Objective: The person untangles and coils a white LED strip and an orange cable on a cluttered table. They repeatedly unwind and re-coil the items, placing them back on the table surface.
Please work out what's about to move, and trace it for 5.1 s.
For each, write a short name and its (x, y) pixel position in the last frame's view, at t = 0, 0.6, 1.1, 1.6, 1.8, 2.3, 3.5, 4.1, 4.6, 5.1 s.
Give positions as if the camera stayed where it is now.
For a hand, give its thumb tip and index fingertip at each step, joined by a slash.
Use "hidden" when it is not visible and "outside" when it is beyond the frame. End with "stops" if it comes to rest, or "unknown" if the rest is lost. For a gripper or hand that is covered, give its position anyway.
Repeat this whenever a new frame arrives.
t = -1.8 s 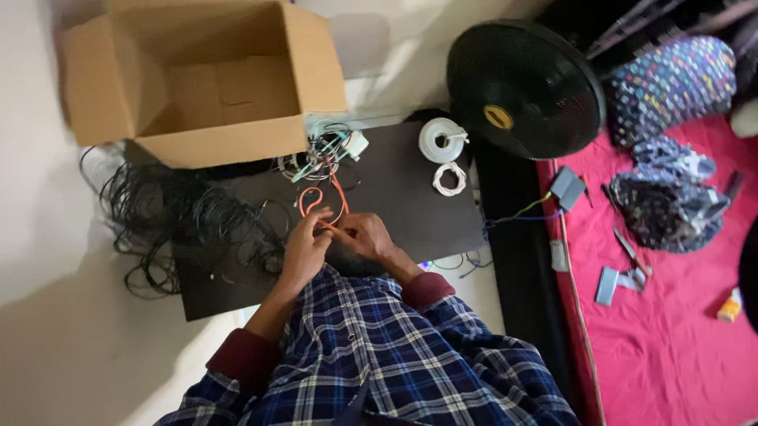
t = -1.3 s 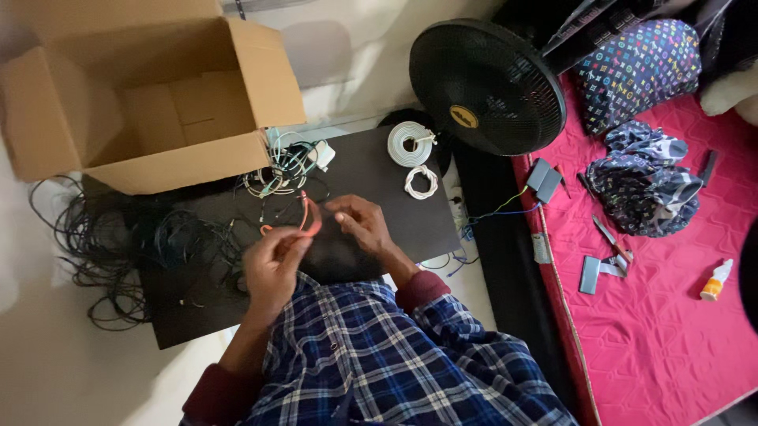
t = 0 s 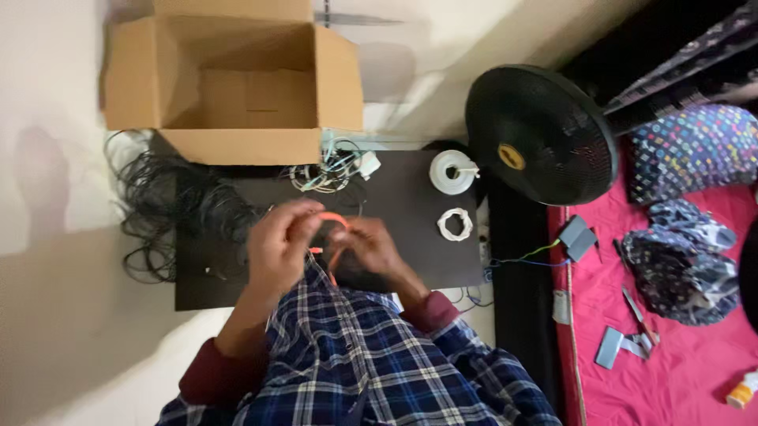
orange flat cable: (334, 225) (283, 161) (331, 208) (350, 198) (354, 210) (333, 213) (328, 174) (336, 183) stops
left hand: (315, 217)/(314, 207) (207, 172)/(179, 157) (331, 189)/(334, 170) (340, 224)/(342, 214) (342, 250)/(336, 218) (296, 217)/(293, 209) (323, 175)/(325, 161) (291, 152)/(302, 147) (301, 152)/(302, 141) (295, 153)/(303, 148)
right hand: (337, 235)/(334, 235) (412, 211)/(403, 210) (354, 236)/(338, 251) (383, 163)/(364, 131) (348, 168)/(339, 148) (336, 232)/(345, 217) (369, 165)/(355, 201) (378, 170)/(333, 173) (357, 176)/(340, 169) (353, 176)/(331, 168)

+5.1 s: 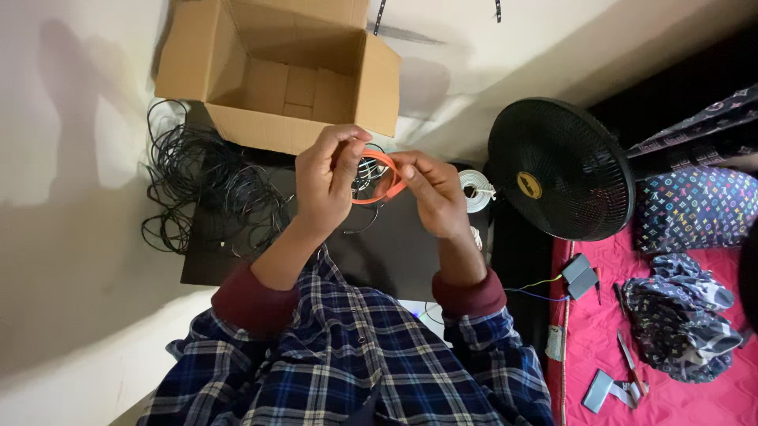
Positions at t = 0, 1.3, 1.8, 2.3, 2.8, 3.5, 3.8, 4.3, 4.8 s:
orange flat cable: (384, 178) (378, 189) (379, 187) (378, 185) (381, 175) (368, 171) (369, 173) (370, 182) (379, 183)
left hand: (357, 139)/(362, 136) (371, 146)/(384, 147) (375, 148)/(385, 147) (372, 147)/(383, 145) (357, 140)/(368, 134) (331, 129)/(339, 122) (331, 132)/(336, 121) (338, 138)/(347, 129) (362, 142)/(369, 138)
right hand: (404, 169)/(382, 160) (386, 188)/(390, 178) (387, 181)/(390, 169) (389, 180)/(391, 170) (404, 178)/(399, 151) (372, 210)/(366, 194) (370, 207)/(373, 195) (386, 206)/(390, 205) (406, 199)/(410, 184)

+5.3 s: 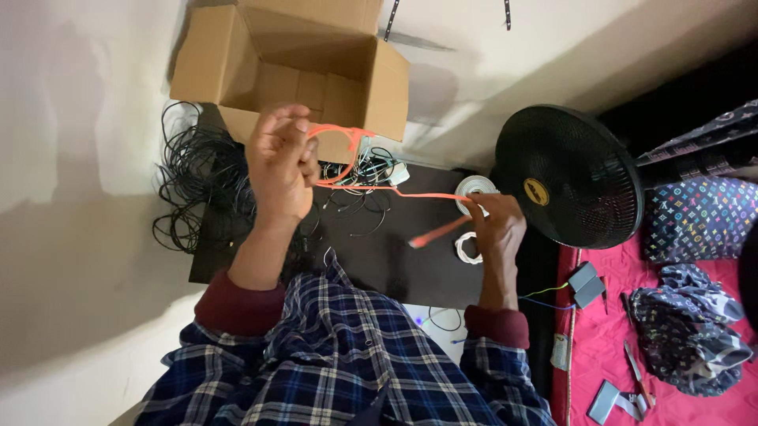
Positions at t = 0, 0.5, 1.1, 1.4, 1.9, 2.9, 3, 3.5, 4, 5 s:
orange flat cable: (349, 172) (330, 185) (379, 210) (369, 216) (369, 213) (337, 187) (344, 186) (352, 170) (372, 202) (384, 222)
left hand: (302, 121)/(301, 113) (283, 123)/(275, 112) (354, 163)/(355, 155) (348, 160)/(350, 155) (337, 158)/(335, 152) (294, 138)/(293, 131) (304, 142)/(305, 137) (323, 145)/(325, 140) (361, 170)/(363, 165) (383, 198)/(387, 194)
right hand: (466, 202)/(471, 196) (519, 196)/(506, 187) (392, 193)/(388, 175) (401, 199)/(408, 178) (401, 200)/(398, 203) (563, 207)/(566, 204) (569, 207)/(573, 202) (584, 249)/(574, 228) (396, 221)/(397, 212) (389, 210)/(394, 218)

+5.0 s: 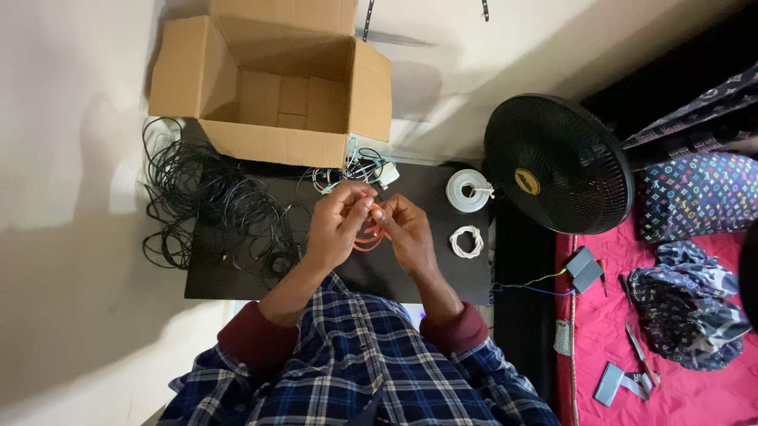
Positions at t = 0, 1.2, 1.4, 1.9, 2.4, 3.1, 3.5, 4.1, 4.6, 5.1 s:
orange flat cable: (371, 222) (386, 216) (385, 216) (383, 219) (385, 222) (382, 225) (380, 226) (387, 232) (401, 225) (381, 216)
left hand: (368, 199)/(372, 195) (371, 205)/(374, 202) (373, 206)/(375, 201) (371, 203)/(374, 200) (373, 205)/(375, 200) (373, 204)/(374, 203) (370, 202)/(373, 200) (377, 222)/(379, 215) (401, 229)/(399, 217) (380, 212)/(378, 212)
right hand: (376, 210)/(382, 218) (402, 180)/(401, 167) (410, 178)/(404, 161) (381, 206)/(395, 168) (396, 198)/(403, 169) (395, 202)/(394, 186) (400, 191)/(402, 184) (520, 108)/(511, 116) (467, 102)/(448, 110) (386, 163)/(379, 134)

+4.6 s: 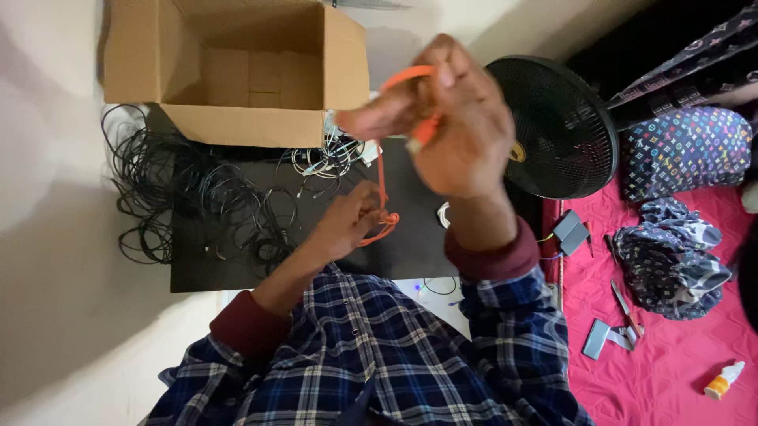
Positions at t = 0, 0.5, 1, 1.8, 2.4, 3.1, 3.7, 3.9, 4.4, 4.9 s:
orange flat cable: (384, 207) (364, 198) (350, 186) (340, 177) (354, 177) (378, 157) (415, 134) (411, 130) (369, 132) (347, 152)
left hand: (385, 211)/(383, 198) (362, 194)/(360, 194) (330, 163)/(343, 168) (300, 153)/(315, 138) (323, 168)/(336, 157) (394, 203)/(390, 167) (320, 195)/(316, 185) (306, 206)/(307, 190) (312, 173)/(292, 137) (303, 133)/(297, 118)
right hand: (444, 72)/(424, 82) (364, 143)/(354, 111) (364, 189)/(359, 181) (380, 176)/(371, 158) (388, 158)/(377, 143) (394, 134)/(381, 119) (453, 105)/(441, 91) (450, 96)/(439, 85) (405, 113)/(396, 100) (376, 135)/(366, 122)

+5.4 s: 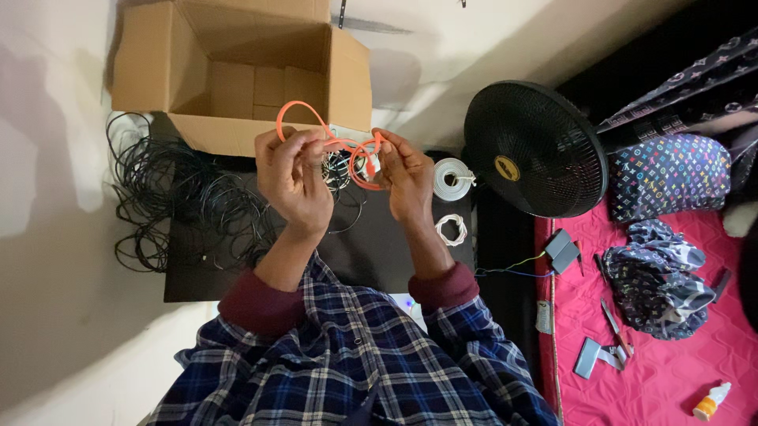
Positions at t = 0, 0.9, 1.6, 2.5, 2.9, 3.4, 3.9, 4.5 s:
orange flat cable: (353, 151) (358, 162) (376, 164) (397, 170) (375, 178) (374, 199) (380, 189) (385, 168)
left hand: (316, 143)/(315, 129) (373, 205)/(353, 156) (392, 213)/(392, 194) (339, 254)/(342, 232) (367, 159)/(364, 137) (365, 152)/(367, 133) (373, 155)/(374, 125) (365, 154)/(379, 124)
right hand: (386, 146)/(376, 133) (398, 140)/(386, 126) (407, 137)/(394, 125) (430, 135)/(415, 126) (382, 154)/(369, 146) (377, 157)/(378, 157) (375, 159)/(380, 146) (397, 154)/(396, 129)

